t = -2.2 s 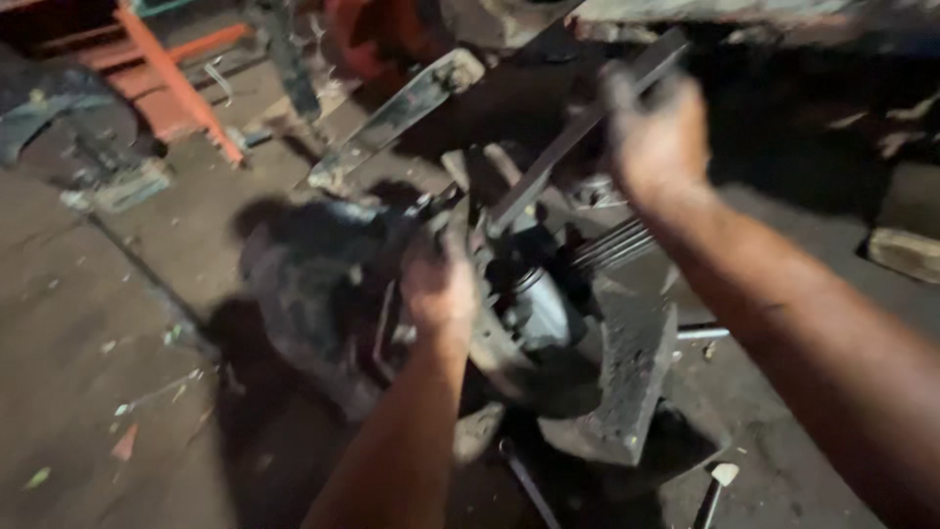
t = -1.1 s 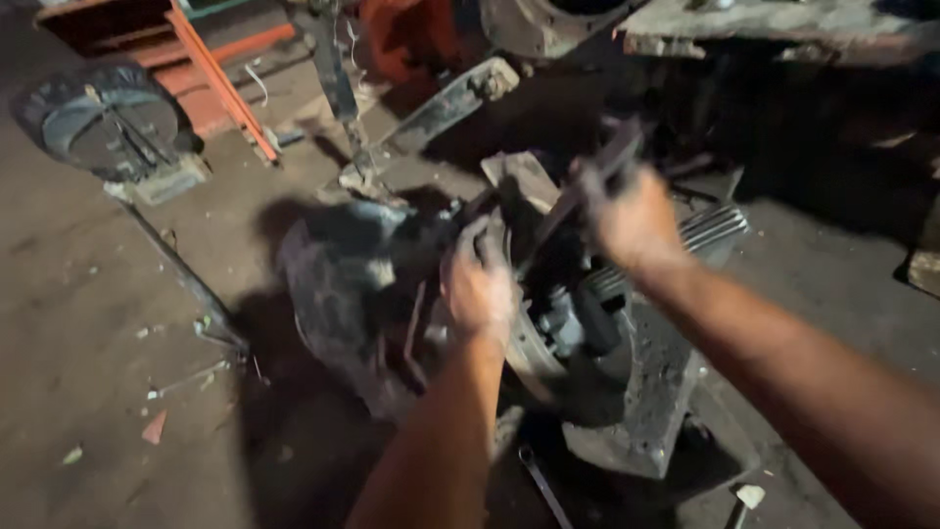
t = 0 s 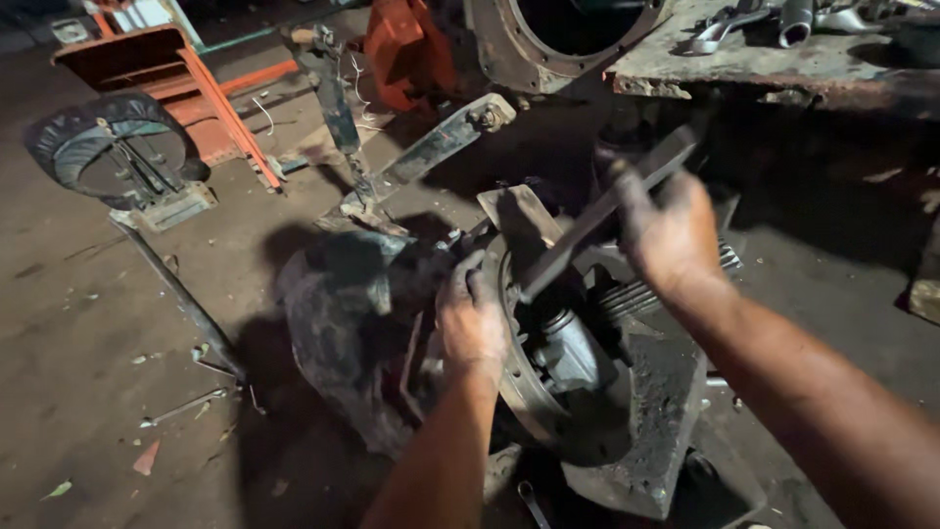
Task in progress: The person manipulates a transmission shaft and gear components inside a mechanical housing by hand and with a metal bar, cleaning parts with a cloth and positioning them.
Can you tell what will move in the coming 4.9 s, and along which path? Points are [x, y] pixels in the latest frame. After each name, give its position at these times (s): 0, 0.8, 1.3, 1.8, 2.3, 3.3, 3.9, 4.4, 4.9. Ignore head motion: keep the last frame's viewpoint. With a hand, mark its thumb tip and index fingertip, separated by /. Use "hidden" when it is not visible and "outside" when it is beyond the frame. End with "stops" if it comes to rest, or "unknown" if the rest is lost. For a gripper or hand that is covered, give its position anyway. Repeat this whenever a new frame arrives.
flat metal bar: [605, 212] [602, 238] [630, 217] [623, 198] [624, 204] [582, 246] [590, 223] [633, 200] [610, 242]
right hand: [624, 178]/[633, 187] [605, 192]/[652, 200] [638, 194]/[646, 203] [629, 172]/[629, 190] [629, 180]/[635, 185] [572, 216]/[591, 204] [591, 199]/[603, 201] [639, 182]/[653, 193] [612, 215]/[638, 213]

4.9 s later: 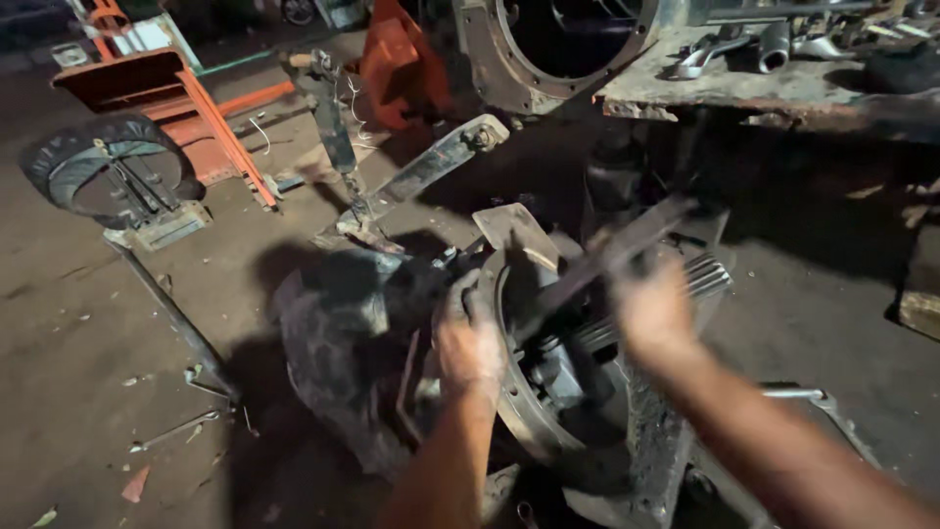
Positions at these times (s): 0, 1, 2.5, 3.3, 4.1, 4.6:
flat metal bar: [599, 264] [619, 246] [594, 284] [592, 277] [601, 277] [587, 275]
right hand: [600, 239]/[625, 236] [636, 228]/[650, 227] [605, 259]/[627, 253] [600, 243]/[623, 245] [603, 238]/[607, 246] [590, 254]/[598, 263]

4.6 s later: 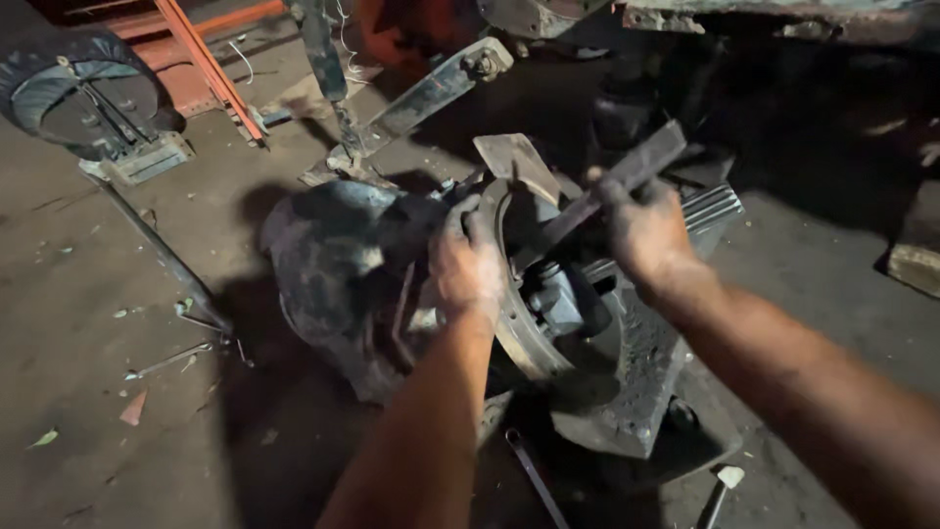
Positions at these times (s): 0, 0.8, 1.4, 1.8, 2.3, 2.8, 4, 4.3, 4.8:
flat metal bar: [598, 197] [602, 205] [629, 179] [607, 194] [578, 203] [557, 188] [566, 176] [535, 175] [544, 144]
left hand: [476, 208]/[472, 197] [472, 210]/[471, 201] [465, 213]/[466, 202] [463, 213]/[472, 203] [470, 214]/[458, 213] [470, 217]/[472, 202] stops
right hand: [603, 173]/[609, 186] [607, 183]/[635, 190] [641, 156]/[646, 173] [619, 162]/[618, 186] [572, 190]/[612, 191] [553, 176]/[573, 172] [562, 167]/[574, 153] [526, 168]/[551, 163] [533, 140]/[569, 141]

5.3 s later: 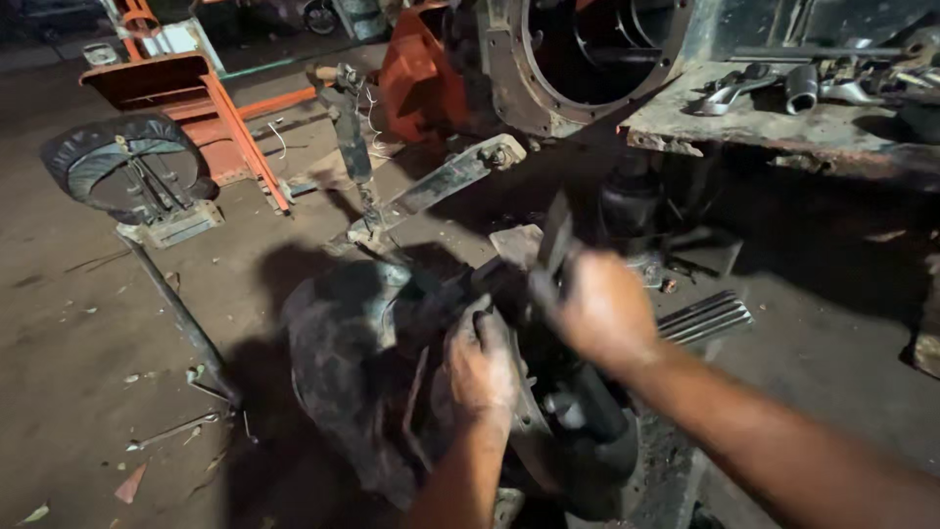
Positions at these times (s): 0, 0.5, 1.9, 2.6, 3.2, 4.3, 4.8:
flat metal bar: [545, 272] [534, 297] [540, 286] [560, 280] [549, 268] [543, 250] [567, 231]
right hand: [523, 279]/[549, 261] [522, 302]/[544, 282] [528, 292]/[557, 290] [538, 284]/[553, 277] [532, 272]/[555, 259] [525, 281]/[546, 273] [544, 251]/[562, 254]

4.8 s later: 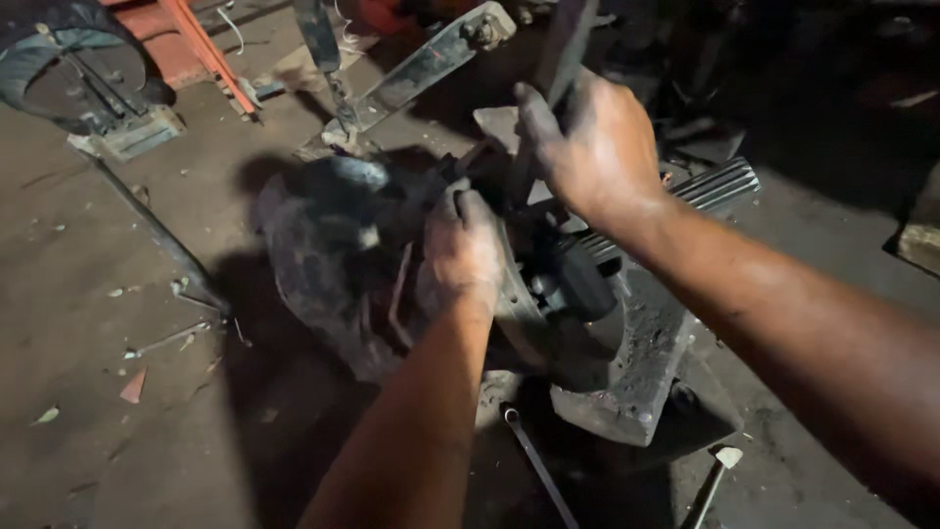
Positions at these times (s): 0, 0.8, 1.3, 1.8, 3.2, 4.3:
flat metal bar: [551, 91] [543, 88] [523, 154] [522, 156] [692, 262] [649, 353]
right hand: [523, 114]/[545, 122] [524, 124]/[541, 117] [505, 169]/[523, 159] [512, 182]/[532, 161] [670, 242]/[678, 245] [656, 352]/[653, 325]

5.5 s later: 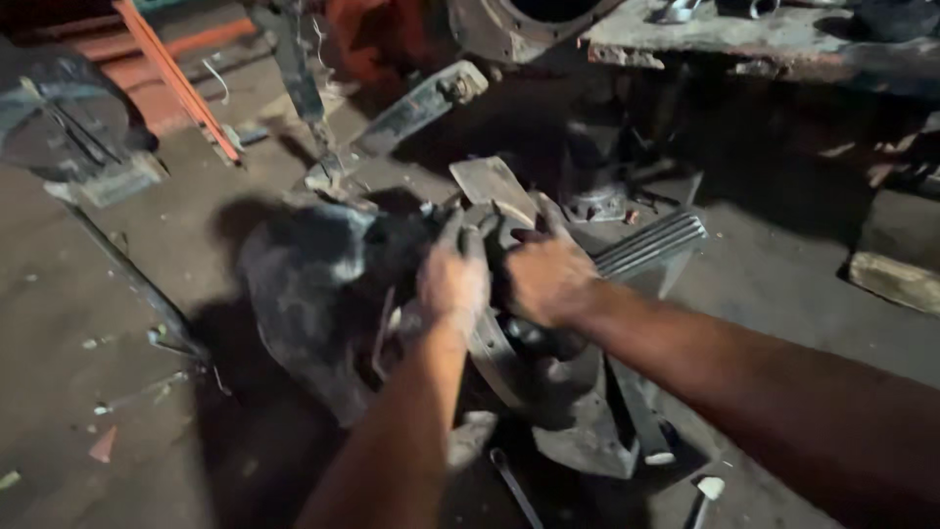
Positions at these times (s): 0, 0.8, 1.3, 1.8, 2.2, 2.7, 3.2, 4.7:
left hand: [477, 237]/[459, 226] [454, 212]/[435, 234] [447, 211]/[436, 235] [446, 212]/[438, 235] [436, 222]/[436, 250] [441, 212]/[431, 245] [440, 212]/[426, 249] [434, 208]/[421, 249]
right hand: [526, 306]/[530, 290] [517, 282]/[525, 273] [507, 273]/[521, 267] [470, 234]/[487, 225] [490, 256]/[480, 225] [494, 281]/[498, 222] [487, 286]/[497, 254] [499, 323]/[505, 277]

